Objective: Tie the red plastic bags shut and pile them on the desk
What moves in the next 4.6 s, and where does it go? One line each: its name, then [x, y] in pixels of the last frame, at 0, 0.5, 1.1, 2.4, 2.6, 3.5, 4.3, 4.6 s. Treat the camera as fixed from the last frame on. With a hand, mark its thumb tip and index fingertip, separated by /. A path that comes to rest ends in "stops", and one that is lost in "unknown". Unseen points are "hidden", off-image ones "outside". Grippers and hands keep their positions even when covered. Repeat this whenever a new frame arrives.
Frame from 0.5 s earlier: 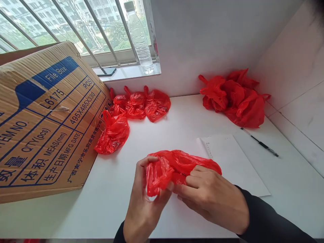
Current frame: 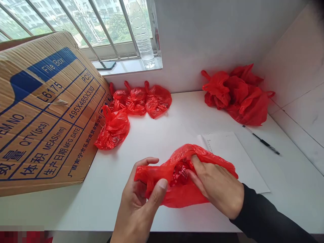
red plastic bag: [182, 179] [177, 176] [178, 179] [181, 172] [181, 173] [183, 173] [172, 197] [166, 212]
left hand: [164, 178]/[158, 162] [166, 174]/[155, 156] [158, 173]/[160, 195] [161, 167]/[163, 183] [161, 166]/[159, 157] [154, 181]/[164, 164] unknown
right hand: [192, 169]/[190, 164] [186, 175]/[181, 176] [203, 176]/[189, 171] [196, 170]/[187, 166] [204, 177]/[191, 173] [206, 153]/[199, 147] [204, 187]/[187, 162] [200, 191]/[194, 202]

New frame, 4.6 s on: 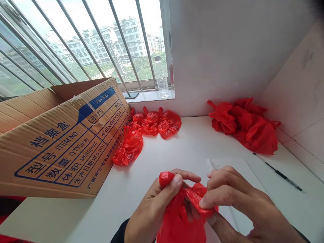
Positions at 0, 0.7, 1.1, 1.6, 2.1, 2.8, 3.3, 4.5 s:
red plastic bag: [182, 217] [192, 220] [189, 211] [185, 202] [190, 211] [168, 179] [156, 146] [147, 140]
red plastic bag: [223, 119] [223, 119] [223, 119] [223, 119] [223, 119] [223, 119] [223, 119] [222, 112]
left hand: [187, 180]/[200, 194] [179, 197]/[192, 180] [157, 213]/[163, 190] [187, 212]/[193, 190] [189, 219]/[196, 197] [153, 173]/[155, 161] [158, 155]/[159, 146] [162, 146]/[159, 134]
right hand: [209, 206]/[205, 212] [191, 187]/[188, 200] [221, 179]/[219, 186] [199, 206]/[189, 185] [200, 213]/[191, 192] [223, 194]/[217, 181] [214, 195]/[209, 186] [221, 125]/[223, 122]

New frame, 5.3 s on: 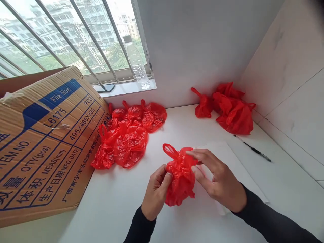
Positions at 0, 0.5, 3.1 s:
red plastic bag: [180, 178] [180, 182] [174, 191]
left hand: [173, 171]/[178, 176] [161, 177]/[160, 169] [124, 198]/[137, 198]
right hand: [196, 169]/[185, 157] [209, 164]/[205, 165] [197, 179]/[200, 192]

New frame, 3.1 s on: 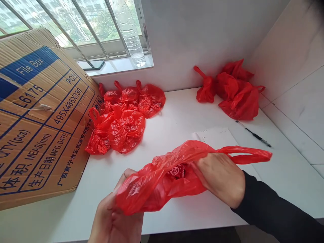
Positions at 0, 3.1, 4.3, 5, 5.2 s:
red plastic bag: [172, 177] [202, 205] [189, 189] [179, 190] [177, 189]
left hand: [116, 185]/[131, 185] [217, 191]/[200, 195] [175, 160]/[189, 157] [169, 164]/[172, 171] [176, 177]/[171, 171]
right hand: [195, 163]/[199, 176] [212, 196]/[199, 163] [206, 153]/[207, 160] [190, 185]/[177, 196] [185, 182]/[172, 150]

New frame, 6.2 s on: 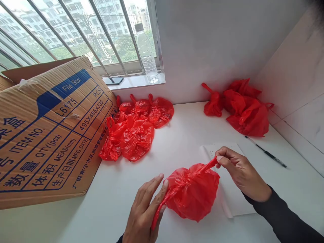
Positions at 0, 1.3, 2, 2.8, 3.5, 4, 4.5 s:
red plastic bag: [192, 192] [167, 154] [160, 136] [160, 127] [161, 136] stops
red plastic bag: [250, 119] [250, 119] [250, 119] [250, 119] [250, 114] [201, 174] [189, 188]
left hand: [162, 204]/[170, 184] [168, 159]/[167, 147] [168, 137]/[165, 125] [168, 134]/[168, 125] unknown
right hand: [215, 156]/[217, 165] [211, 162]/[209, 154] [199, 171]/[194, 165] [199, 166]/[193, 166] [261, 102]/[263, 103] [217, 161]/[212, 161] [199, 181]/[200, 176]

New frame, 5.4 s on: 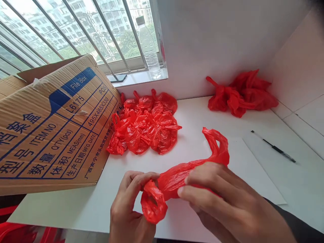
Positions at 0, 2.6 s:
red plastic bag: [185, 177] [199, 212]
right hand: [207, 199]/[190, 198] [200, 203]/[190, 200]

